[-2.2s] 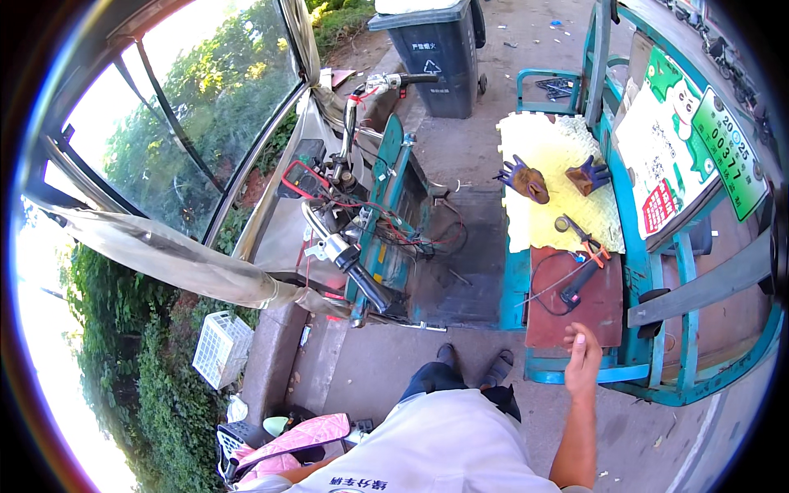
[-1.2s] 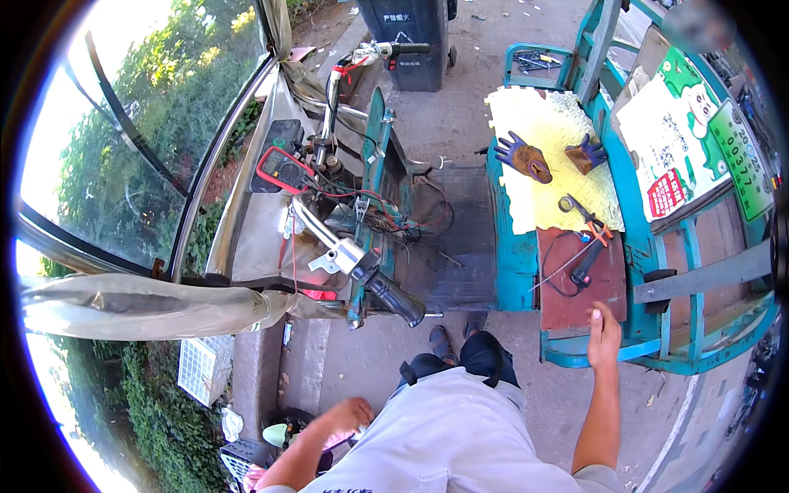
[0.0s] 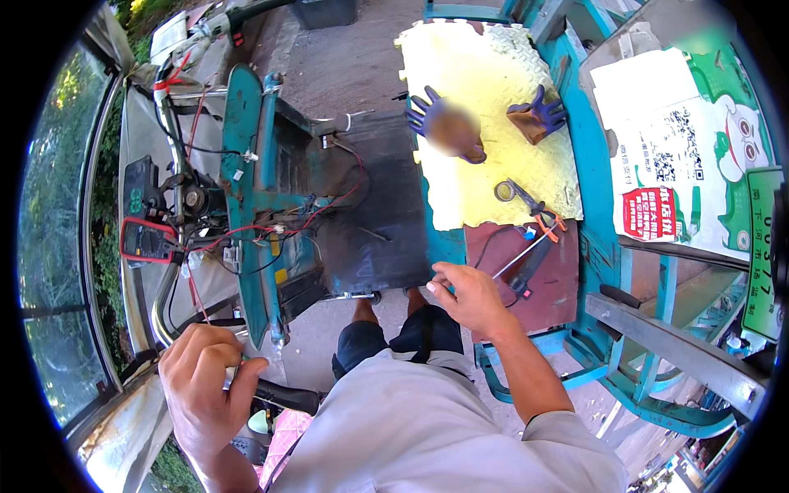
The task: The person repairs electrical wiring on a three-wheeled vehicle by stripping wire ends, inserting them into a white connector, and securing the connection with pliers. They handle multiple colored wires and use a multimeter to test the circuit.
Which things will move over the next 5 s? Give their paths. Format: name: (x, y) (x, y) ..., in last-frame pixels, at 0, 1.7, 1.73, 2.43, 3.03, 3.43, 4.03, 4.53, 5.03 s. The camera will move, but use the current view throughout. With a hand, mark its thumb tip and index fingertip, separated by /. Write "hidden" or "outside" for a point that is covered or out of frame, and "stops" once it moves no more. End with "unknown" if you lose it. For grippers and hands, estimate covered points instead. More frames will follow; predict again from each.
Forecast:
thin metal rod: (520, 255) hidden hidden (414, 191) (367, 204) (358, 187) (445, 213) (475, 249) (480, 254)
black handlebar lead with white plugs: (250, 157) (250, 157) (250, 157) (254, 156) (249, 162) (247, 149) (264, 149) (277, 149) (250, 156)
left hand: (262, 365)/(231, 365) (206, 264)/(195, 251) (206, 252)/(198, 241) (255, 181)/(252, 170) (228, 188)/(222, 157) (220, 182)/(208, 156) (230, 181)/(222, 157) (241, 194)/(245, 148) (237, 204)/(242, 175)
right hand: (433, 285)/(437, 270) (549, 239)/(547, 236) (545, 236)/(543, 232) (349, 242)/(360, 238) (314, 216)/(304, 209) (272, 195)/(279, 178) (375, 191)/(354, 182) (394, 238)/(380, 226) (395, 248)/(381, 239)

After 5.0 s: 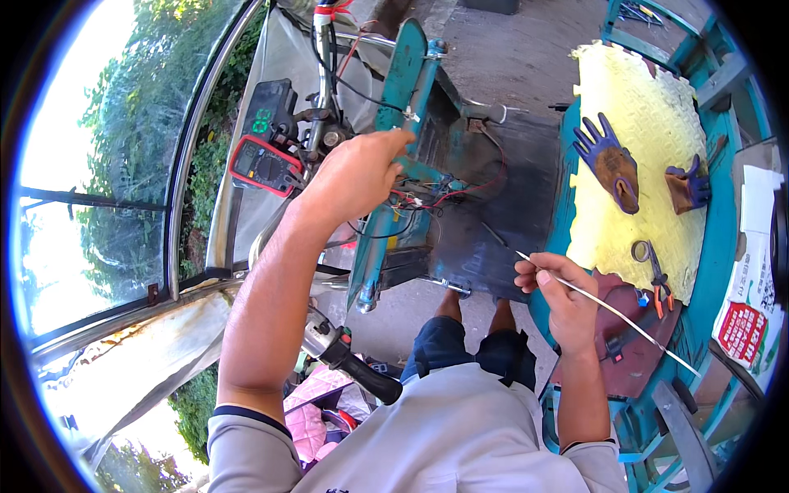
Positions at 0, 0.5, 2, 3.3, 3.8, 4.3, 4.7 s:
thin metal rod: (613, 311) (642, 342) (684, 387) (662, 388) (673, 396) hidden hidden
throttle cable with white and blue connectors: (644, 298) (644, 298) (634, 304) (617, 383) (619, 388) (613, 376) (618, 375)
left hand: (393, 165)/(406, 136) (394, 217)/(403, 195) (607, 285)/(611, 278) (584, 358)/(586, 344) (506, 426)/(502, 419) (498, 426)/(496, 417) (497, 422)/(496, 414)
right hand: (544, 274)/(533, 259) (588, 294)/(582, 277) (681, 341)/(682, 326) (630, 330)/(626, 315) (634, 340)/(626, 328) (624, 322)/(620, 318) (627, 321)/(623, 325)

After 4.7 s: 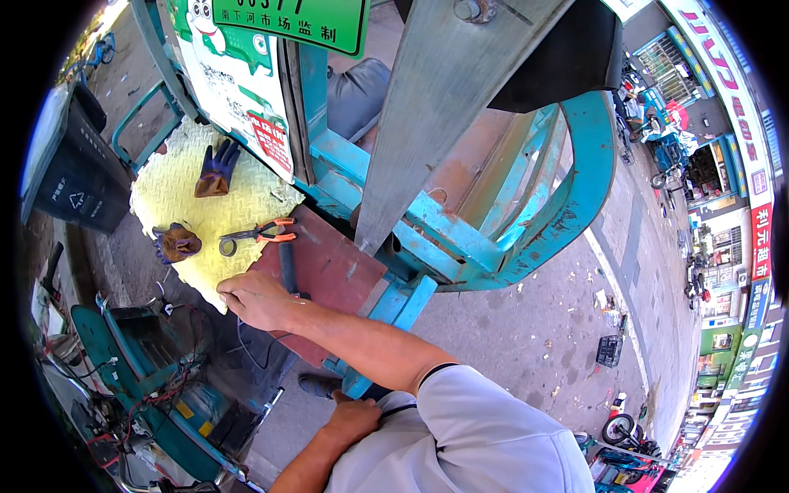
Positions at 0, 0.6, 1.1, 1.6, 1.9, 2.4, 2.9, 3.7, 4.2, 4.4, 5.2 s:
thin metal rod: hidden hidden (321, 264) (300, 248) (290, 256) (267, 285) (256, 286) (248, 277) (264, 276) (256, 279) (266, 305)
throttle cable with white and blue connectors: (240, 327) (244, 329) (247, 328) (251, 327) (240, 337) (223, 351) (234, 353) (233, 365) (232, 354) (225, 358) (222, 358)
left hand: (372, 421)/(367, 419) (363, 435)/(362, 435) (358, 427)/(356, 417) (260, 338)/(248, 327) (232, 353)/(235, 348) (229, 363)/(232, 359) (243, 365)/(239, 367) (240, 369)/(247, 373) (240, 365)/(223, 357) (233, 367)/(210, 350) (227, 368)/(214, 350)
right hand: (226, 297)/(233, 299) (230, 302)/(231, 301) (230, 293)/(231, 293) (232, 304)/(228, 303) (232, 308)/(226, 307) (235, 328)/(227, 330) (232, 335)/(224, 336) (235, 333)/(221, 329) (237, 341)/(225, 341) (235, 339)/(222, 337) (235, 349)/(222, 346)

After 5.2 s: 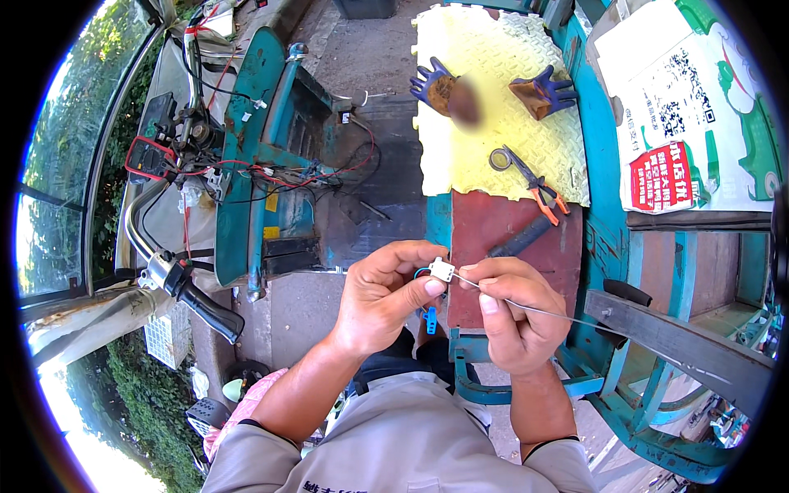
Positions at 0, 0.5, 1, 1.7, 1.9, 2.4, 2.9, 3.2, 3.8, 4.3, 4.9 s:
thin metal rod: (586, 323) (598, 313) (609, 302) (593, 292) (599, 285) (576, 248) (574, 311) (577, 315) (583, 301) (573, 216) (582, 201)
throttle cable with white and blue connectors: (441, 271) (445, 275) (439, 270) (452, 274) (454, 273) (423, 265) (422, 263) (425, 261) (435, 260) (447, 258) (455, 269)
left hand: (436, 286)/(439, 253) (443, 288)/(446, 258) (432, 284)/(432, 253) (411, 271)/(411, 256) (443, 288)/(429, 244) (415, 271)/(430, 243) (411, 268)/(431, 237) (416, 269)/(434, 237) (430, 265)/(441, 240) (444, 271)/(450, 238) (430, 280)/(440, 273)
right hand: (482, 292)/(484, 284) (485, 289)/(481, 279) (505, 280)/(501, 261) (467, 267)/(464, 260) (467, 268)/(467, 263) (479, 283)/(475, 267) (463, 290)/(464, 284) (465, 288)/(466, 282) (471, 280)/(470, 272) (471, 262)/(468, 250) (468, 260)/(464, 256)

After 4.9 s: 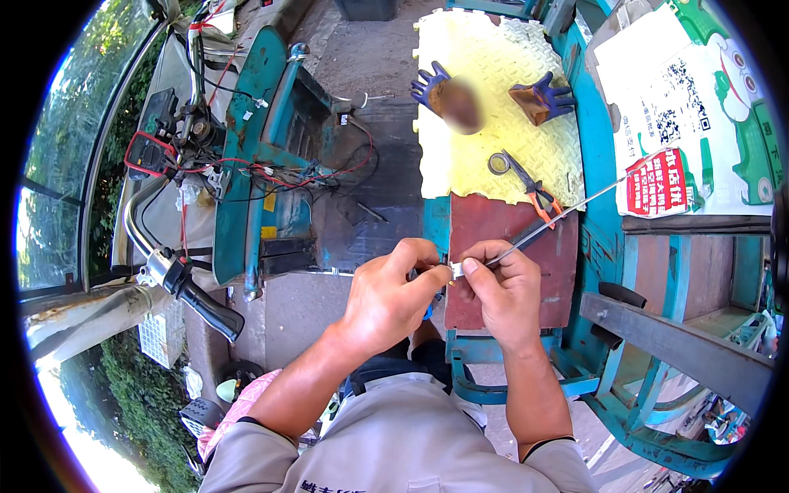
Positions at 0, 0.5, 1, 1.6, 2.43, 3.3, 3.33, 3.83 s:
thin metal rod: (579, 205) (586, 212) (600, 215) (581, 293) (571, 324) (589, 238) (589, 227) (597, 264)
throttle cable with white and blue connectors: (455, 270) (453, 272) (457, 272) (434, 256) (438, 261) (444, 259) (448, 260) (457, 266)
left hand: (430, 281)/(441, 273) (432, 284)/(438, 276) (447, 284)/(444, 273) (428, 264)/(434, 246) (431, 270)/(434, 251) (435, 270)/(434, 248) (440, 272)/(439, 249) (439, 278)/(441, 269)
right hand: (468, 261)/(464, 257) (464, 264)/(463, 260) (467, 265)/(465, 259) (471, 278)/(469, 265) (466, 279)/(461, 270) (484, 255)/(477, 241) (479, 256)/(473, 242) (468, 260)/(460, 246)

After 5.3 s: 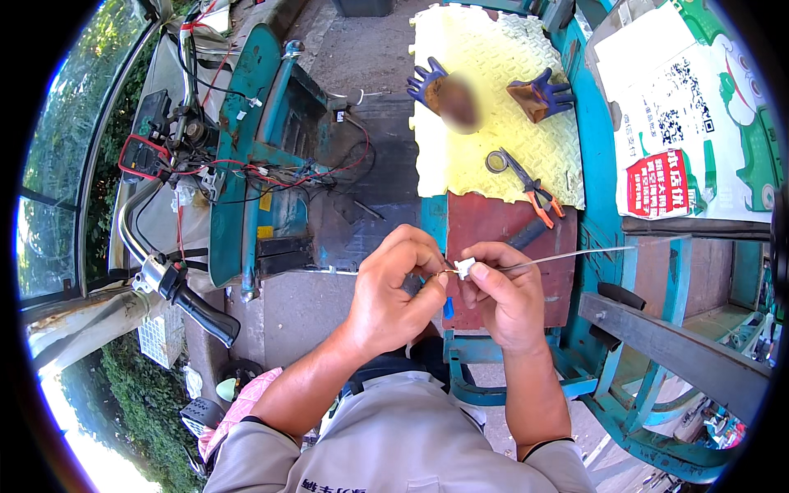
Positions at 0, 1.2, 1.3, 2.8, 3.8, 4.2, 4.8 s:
thin metal rod: (595, 250) (598, 257) (599, 259) (582, 323) (586, 332) (587, 335) (583, 347)
throttle cable with white and blue connectors: (464, 267) (471, 257) (472, 257) (466, 262) (476, 265) (479, 260) (468, 247)
left hand: (435, 279)/(435, 277) (441, 272)/(444, 266) (438, 273)/(442, 266) (443, 278)/(438, 278) (454, 283)/(455, 285) (454, 282)/(459, 285) (439, 270)/(439, 269)
right hand: (476, 265)/(465, 252) (482, 257)/(472, 244) (485, 256)/(475, 243) (502, 285)/(486, 281) (502, 289)/(483, 286) (504, 290)/(486, 288) (488, 262)/(485, 238)

